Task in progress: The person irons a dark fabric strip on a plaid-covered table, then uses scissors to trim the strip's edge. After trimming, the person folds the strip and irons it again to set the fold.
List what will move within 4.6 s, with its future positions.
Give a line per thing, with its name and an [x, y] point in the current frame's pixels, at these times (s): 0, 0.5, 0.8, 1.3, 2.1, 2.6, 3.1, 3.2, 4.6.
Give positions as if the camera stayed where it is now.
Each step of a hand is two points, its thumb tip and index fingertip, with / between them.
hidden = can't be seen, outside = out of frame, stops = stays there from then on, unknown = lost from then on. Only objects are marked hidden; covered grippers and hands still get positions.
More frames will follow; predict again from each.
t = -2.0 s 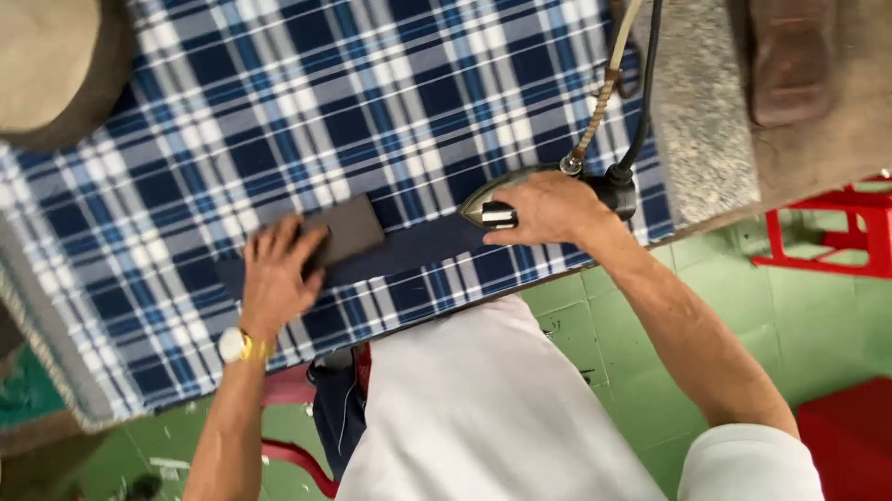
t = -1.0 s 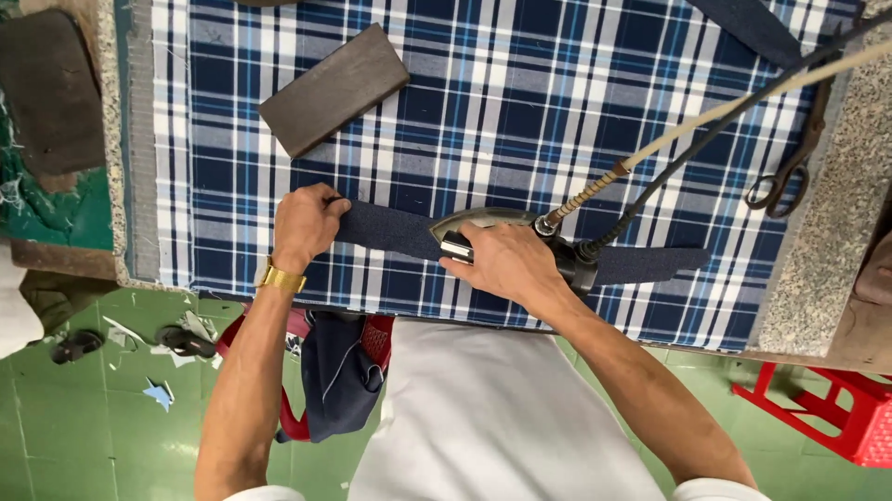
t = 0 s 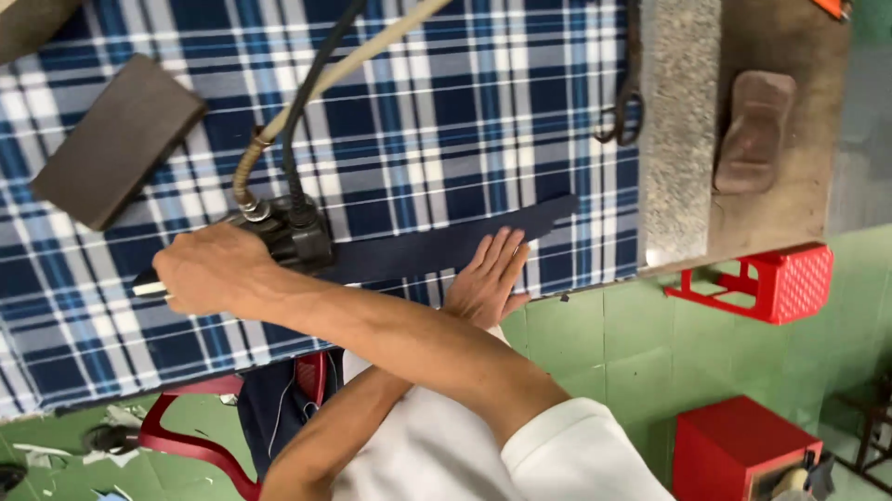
steam iron with black handle: [251, 248] [304, 243] [306, 245] [362, 243] [592, 228] [590, 225] [488, 253] [456, 258] [576, 222]
dark rectangular pressing block: [118, 142] [118, 142] [118, 142] [118, 142] [174, 139] [407, 244] [225, 253] [220, 251] [216, 256]
left hand: [531, 296]/[528, 247] [560, 279]/[554, 218] [562, 287]/[558, 223] [306, 327]/[297, 313] [222, 173]/[175, 143] [423, 271]/[431, 242] [246, 294]/[219, 226] stops
right hand: [189, 288]/[204, 295] [242, 293]/[253, 279] [232, 317]/[257, 285] [290, 291]/[323, 281] [534, 253]/[543, 229] [534, 246]/[560, 244] [426, 302]/[419, 272] [395, 326]/[416, 299] [521, 265]/[518, 222]

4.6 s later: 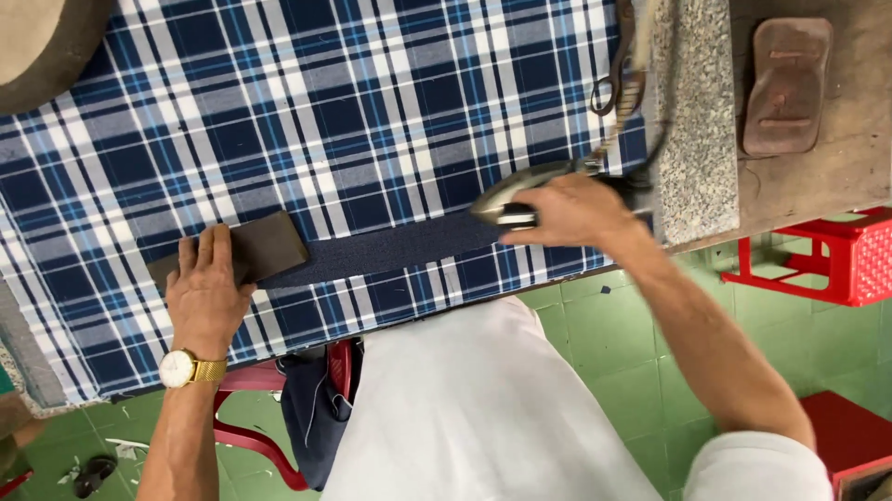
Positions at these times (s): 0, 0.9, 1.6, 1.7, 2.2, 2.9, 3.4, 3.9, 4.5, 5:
steam iron with black handle: [560, 198] [452, 231] [620, 192] [610, 195] [423, 239] [397, 248] [553, 218] [618, 220] [422, 257] [406, 247]
left hand: [253, 290]/[221, 228] [253, 293]/[220, 228] [236, 295]/[222, 232] [230, 279]/[225, 234] [239, 263]/[226, 228] [237, 262]/[223, 228] [241, 261]/[222, 228] [243, 259]/[225, 227] [236, 266]/[223, 231] [240, 295]/[217, 231]
right hand: [505, 245]/[503, 203] [392, 272]/[397, 261] [579, 206]/[590, 193] [575, 209]/[584, 191] [363, 290]/[388, 263] [328, 302]/[363, 277] [513, 231]/[520, 196] [585, 214]/[601, 206] [354, 301]/[386, 275] [342, 287]/[371, 272]

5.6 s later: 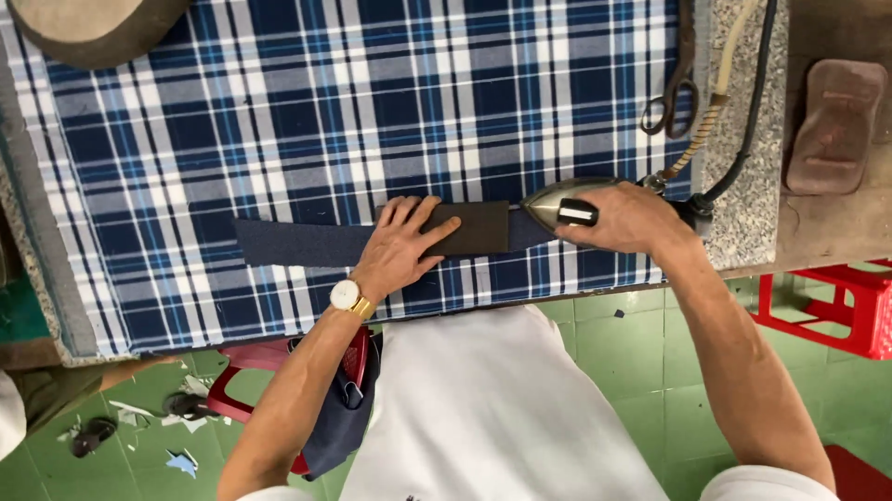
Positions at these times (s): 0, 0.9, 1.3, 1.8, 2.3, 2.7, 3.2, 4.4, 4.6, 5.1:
steam iron with black handle: [613, 212] [422, 238] [533, 219] [646, 212] [690, 227] [822, 172] [848, 136] stops
dark rectangular pressing block: [445, 228] [266, 235] [267, 234] [354, 234] [558, 207] [561, 211] [480, 61] stops
navy fabric strip: [446, 242] [446, 242] [446, 242] [446, 242] [446, 242] [446, 242] [446, 242] [427, 149] [425, 178] [432, 191]
left hand: [440, 255]/[458, 222] [278, 271]/[277, 225] [282, 272]/[277, 226] [371, 266]/[374, 222] [575, 231]/[604, 194] [579, 232]/[608, 192] [455, 138]/[458, 131] [237, 198]/[235, 191] [277, 231]/[268, 216] [366, 234]/[339, 196]
right hand: [558, 232]/[583, 232] [386, 277]/[404, 262] [523, 239]/[518, 232] [651, 212]/[651, 194] [711, 192]/[718, 199] [887, 99]/outside outside [625, 163]/[625, 161] [599, 200]/[595, 198] [417, 262]/[416, 215]

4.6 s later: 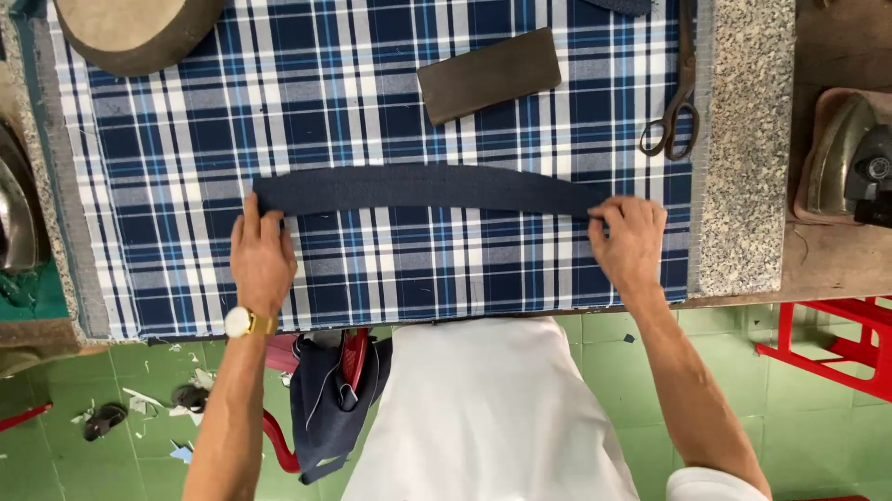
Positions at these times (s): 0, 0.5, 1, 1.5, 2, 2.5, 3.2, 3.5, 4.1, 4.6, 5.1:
large tailor's scissors: [684, 89] [684, 89] [684, 89] [684, 89] [684, 89] [686, 91] [745, 148] [720, 239] [677, 227] [668, 225] [655, 221]
left hand: [285, 228]/[278, 214] [368, 237]/[344, 198] [230, 237]/[172, 230] [275, 235]/[231, 211] [394, 254]/[364, 224] [510, 247]/[479, 223] stops
right hand: [598, 217]/[593, 214] [416, 267]/[416, 220] [537, 261]/[561, 222] [542, 260]/[564, 224] [569, 235]/[572, 216] [660, 143]/[662, 133] [758, 199]/[737, 177] [775, 266]/[741, 258] [728, 262]/[709, 236] [705, 263]/[691, 234] [692, 259]/[683, 234]

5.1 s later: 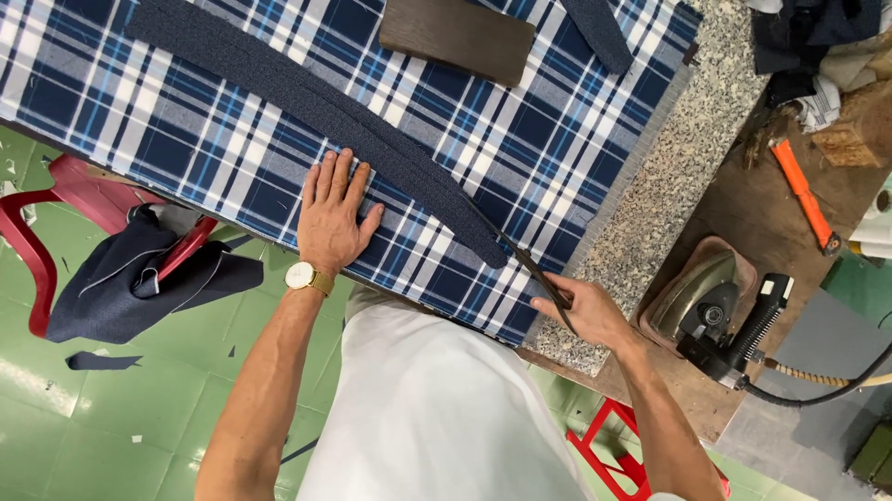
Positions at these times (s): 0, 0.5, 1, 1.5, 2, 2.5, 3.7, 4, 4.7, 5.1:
large tailor's scissors: [527, 260] [522, 250] [509, 236] [496, 225] [496, 224] [494, 226] [493, 224] [479, 214] [467, 202] [465, 196]
left hand: [386, 204]/[369, 164] [385, 205]/[368, 165] [383, 204]/[366, 164] [383, 204]/[366, 165] [382, 203]/[365, 165] [384, 202]/[366, 163] [384, 204]/[367, 165] [384, 204]/[365, 167] [251, 118]/[229, 89] [197, 101]/[168, 70]
right hand: [533, 305]/[541, 283] [529, 291]/[536, 272] [517, 284]/[527, 264] [501, 265]/[514, 251] [504, 258]/[509, 248] [515, 260]/[506, 258] [503, 267]/[514, 244] [486, 259]/[498, 236] [472, 242]/[488, 228] [468, 237]/[484, 224]

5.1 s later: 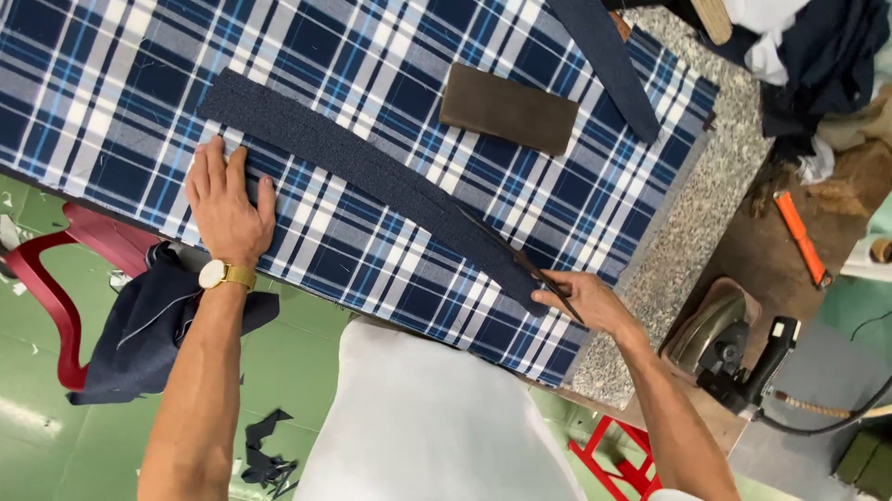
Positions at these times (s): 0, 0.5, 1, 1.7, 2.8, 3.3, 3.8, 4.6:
large tailor's scissors: [523, 259] [506, 242] [490, 231] [472, 219] [437, 197] [425, 186] [409, 178] [389, 167]
right hand: [529, 299]/[536, 281] [510, 281]/[517, 260] [497, 272]/[510, 255] [473, 261]/[486, 246] [441, 237]/[462, 221] [428, 227]/[449, 216] [413, 213]/[436, 205] [394, 201]/[417, 193]

